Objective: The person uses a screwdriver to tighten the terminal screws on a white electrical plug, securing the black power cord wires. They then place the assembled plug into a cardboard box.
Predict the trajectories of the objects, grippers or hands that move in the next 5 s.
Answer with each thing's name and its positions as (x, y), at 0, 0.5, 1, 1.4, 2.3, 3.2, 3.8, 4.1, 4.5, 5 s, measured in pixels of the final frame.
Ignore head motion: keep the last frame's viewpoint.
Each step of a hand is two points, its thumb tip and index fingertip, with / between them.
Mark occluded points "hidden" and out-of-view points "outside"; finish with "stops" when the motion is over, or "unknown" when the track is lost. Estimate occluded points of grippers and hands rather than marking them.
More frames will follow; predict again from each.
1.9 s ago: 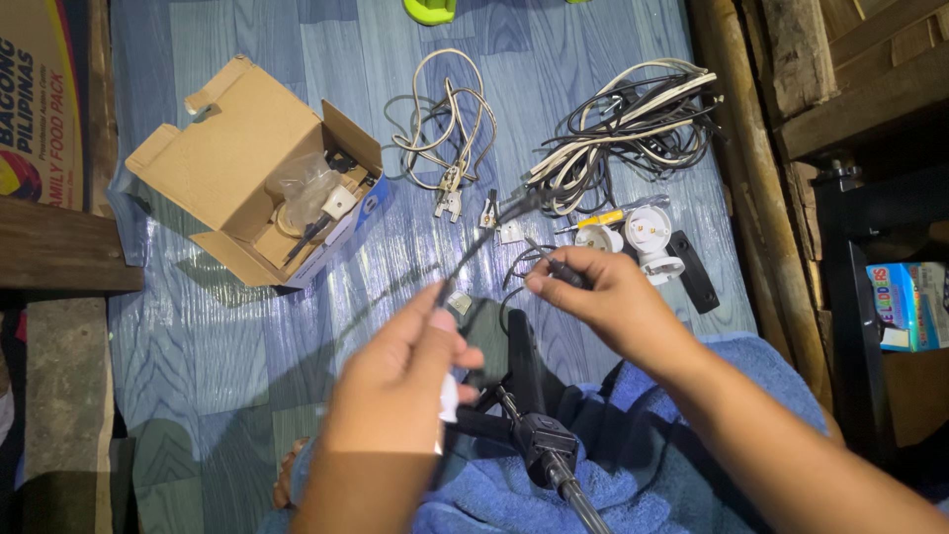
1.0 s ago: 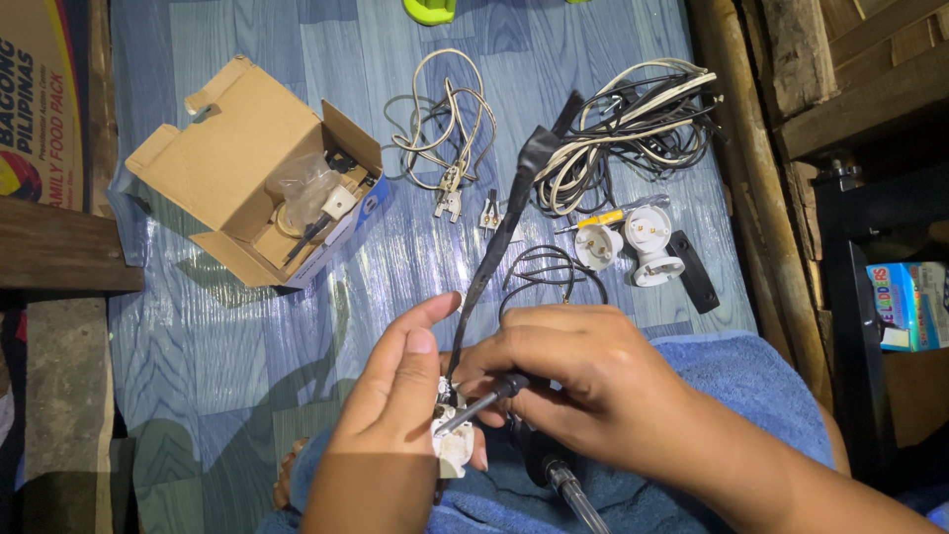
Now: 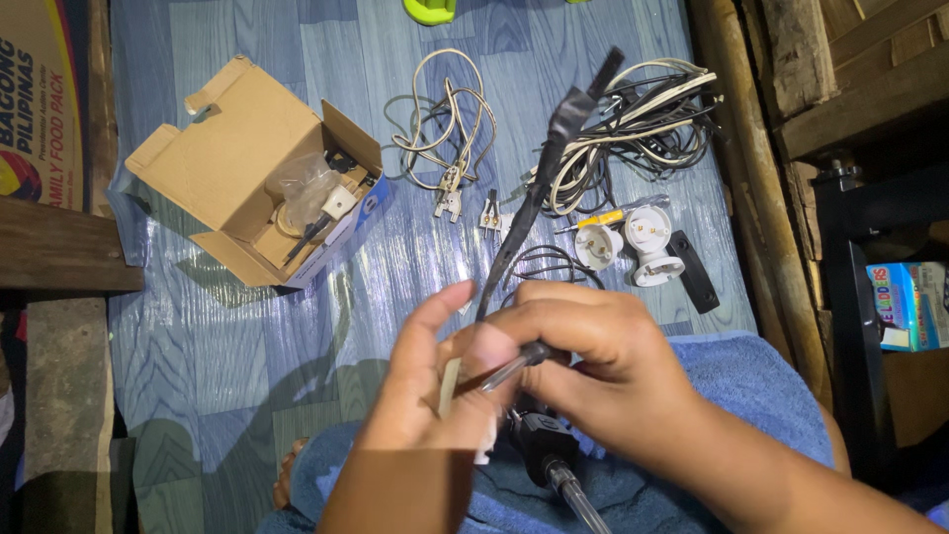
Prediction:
white plug with short black cord: (480, 430) (423, 411) (409, 319) (455, 230) (469, 276) (473, 295) (471, 298) (482, 296) (485, 300) (472, 303)
black-handled screwdriver: (523, 359) (512, 401) (521, 268) (564, 220) (558, 274) (551, 270) (551, 261) (551, 260) (554, 261) (542, 269)
left hand: (501, 368)/(468, 280) (464, 438)/(408, 292) (463, 337)/(387, 235) (490, 246)/(473, 218) (486, 285)/(479, 262) (488, 310)/(469, 283) (488, 310)/(468, 293) (500, 308)/(480, 295) (509, 309)/(484, 297) (495, 308)/(478, 273)
right hand: (528, 366)/(490, 344) (483, 399)/(480, 374) (480, 284)/(483, 269) (515, 240)/(518, 238) (526, 281)/(528, 268) (513, 286)/(514, 281) (515, 280)/(512, 283) (518, 274)/(514, 278) (519, 278)/(516, 281) (507, 286)/(504, 286)

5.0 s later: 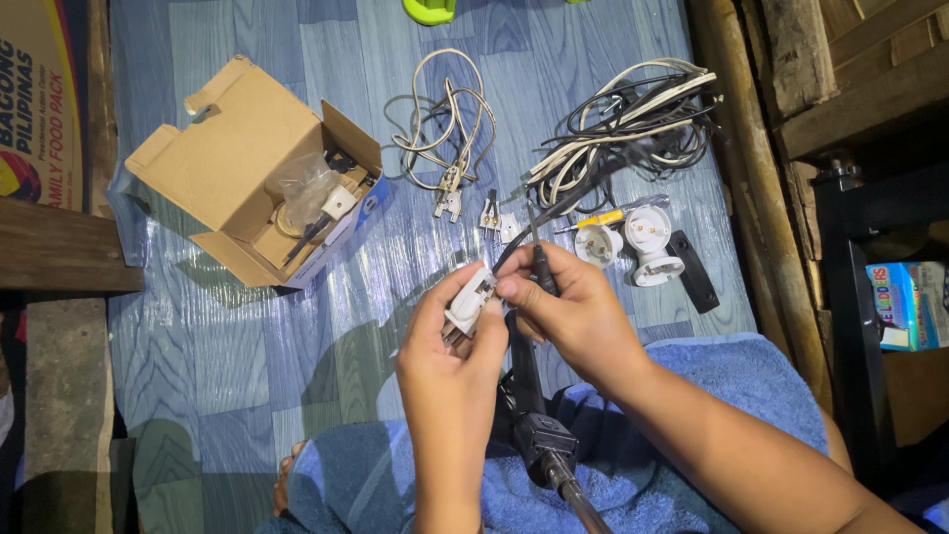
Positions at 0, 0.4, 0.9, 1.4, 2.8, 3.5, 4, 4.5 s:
white plug with short black cord: (470, 301) (458, 311) (429, 310) (417, 300) (431, 298) (445, 302) (444, 301) (425, 302)
black-handled screwdriver: (541, 267) (535, 274) (522, 267) (515, 294) (522, 300) (513, 298) (512, 304) (516, 306)
left hand: (493, 306)/(476, 271) (483, 303)/(471, 285) (452, 299)/(441, 281) (442, 291)/(426, 268) (453, 289)/(432, 264) (465, 298)/(449, 269) (461, 296)/(443, 272) (447, 291)/(433, 274)
right hand: (505, 284)/(503, 284) (502, 295)/(499, 296) (532, 285)/(509, 262) (531, 316)/(514, 279) (513, 316)/(531, 293) (522, 308)/(530, 306) (506, 313)/(523, 308) (510, 326)/(502, 291)

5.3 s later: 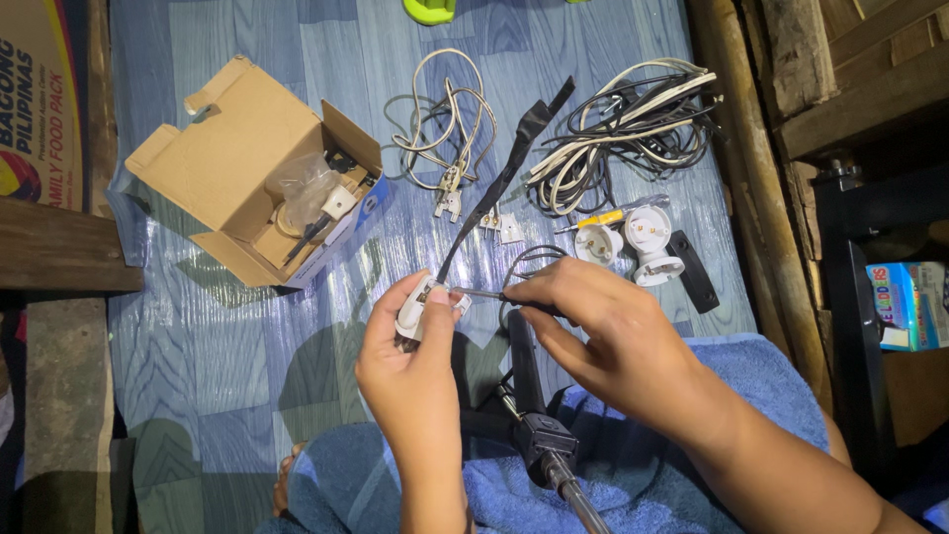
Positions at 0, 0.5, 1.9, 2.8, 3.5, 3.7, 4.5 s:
white plug with short black cord: (417, 307) (422, 306) (419, 299) (424, 232) (429, 216) (422, 222) (426, 262)
black-handled screwdriver: (512, 298) (501, 299) (513, 306) (491, 353) (477, 420) (510, 284) (515, 259)
left hand: (437, 293)/(428, 276) (448, 295)/(433, 280) (442, 289)/(426, 271) (437, 225)/(426, 210) (443, 210)/(431, 197) (437, 214)/(424, 201) (449, 251)/(437, 236)
right hand: (526, 320)/(515, 292) (533, 322)/(505, 303) (501, 330)/(508, 302) (519, 367)/(494, 346) (510, 422)/(497, 413) (520, 295)/(510, 276) (533, 279)/(514, 247)

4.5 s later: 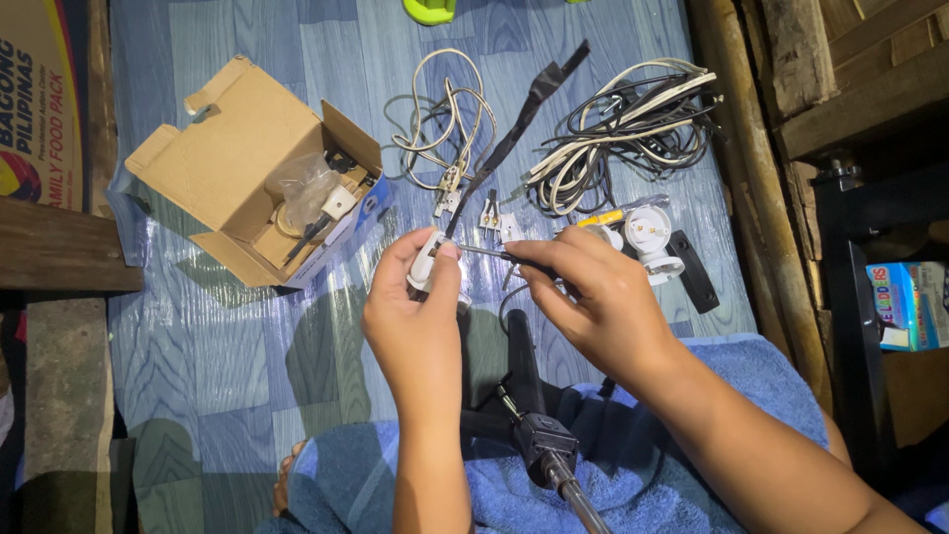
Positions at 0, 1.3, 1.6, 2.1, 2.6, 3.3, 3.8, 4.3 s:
white plug with short black cord: (426, 261) (424, 275) (445, 269) (441, 265) (450, 272) (438, 271) (449, 277) (456, 272)
black-handled screwdriver: (515, 258) (509, 266) (520, 270) (521, 276) (520, 268) (504, 262) (510, 275) (521, 256)
left hand: (449, 250)/(436, 235) (447, 255)/(434, 254) (465, 252)/(449, 247) (462, 245)/(443, 241) (469, 252)/(453, 250) (454, 254)/(449, 250) (464, 258)/(459, 253) (441, 254)/(448, 247)
right hand: (532, 279)/(513, 246) (507, 279)/(515, 260) (517, 281)/(529, 267) (509, 289)/(519, 264) (526, 280)/(532, 269) (521, 275)/(517, 258) (528, 274)/(516, 274) (534, 271)/(525, 247)

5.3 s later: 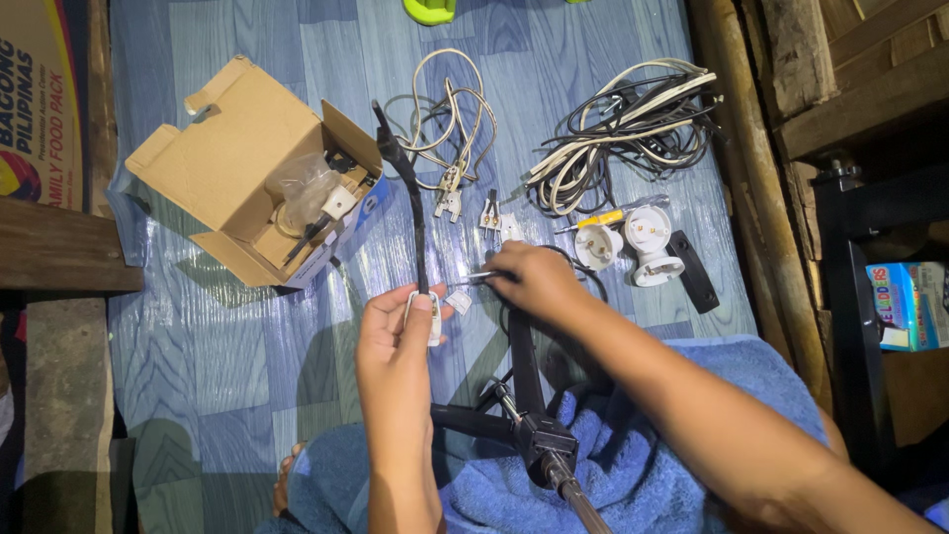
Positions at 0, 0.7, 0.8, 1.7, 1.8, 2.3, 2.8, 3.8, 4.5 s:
white plug with short black cord: (426, 314) (416, 334) (439, 330) (480, 304) (472, 308) (466, 312) (484, 317) stops
black-handled screwdriver: (492, 274) (517, 261) (535, 266) (563, 283) (563, 285) (560, 288) (541, 295) (535, 295) (539, 282)
left hand: (422, 300)/(419, 289) (436, 311)/(447, 301) (466, 311)/(468, 298) (496, 307)/(497, 272) (496, 304)/(482, 257) (494, 304)/(472, 258) (514, 323)/(486, 270) (511, 318)/(489, 269) (506, 313)/(490, 274)
right hand: (494, 284)/(489, 272) (500, 274)/(499, 274) (517, 280)/(515, 285) (536, 294)/(534, 286) (533, 298)/(532, 287) (533, 300)/(534, 289) (515, 307)/(517, 294) (518, 309)/(514, 289) (510, 299)/(512, 296)

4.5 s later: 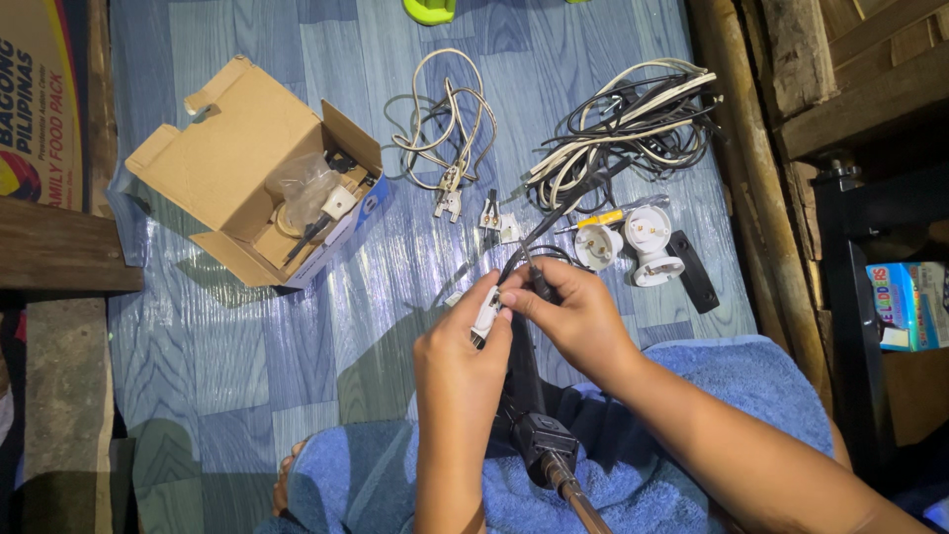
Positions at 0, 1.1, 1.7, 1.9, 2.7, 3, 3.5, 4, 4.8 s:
white plug with short black cord: (486, 313) (440, 314) (453, 312) (457, 306) (452, 288) (461, 279) (466, 273) (486, 253) (463, 273)
black-handled screwdriver: (538, 280) (506, 305) (512, 303) (504, 298) (524, 275) (518, 278) (521, 274) (527, 268) (533, 276)
left hand: (506, 311)/(490, 273) (457, 303)/(444, 274) (464, 302)/(453, 270) (469, 297)/(456, 266) (472, 291)/(455, 248) (479, 285)/(457, 239) (469, 286)/(462, 244) (492, 265)/(484, 220) (473, 288)/(455, 240)
right hand: (510, 297)/(511, 295) (514, 322)/(499, 293) (509, 310)/(518, 307) (510, 291)/(514, 319) (531, 285)/(536, 266) (522, 285)/(523, 293) (527, 283)/(538, 272) (535, 276)/(536, 299) (549, 294)/(554, 286)

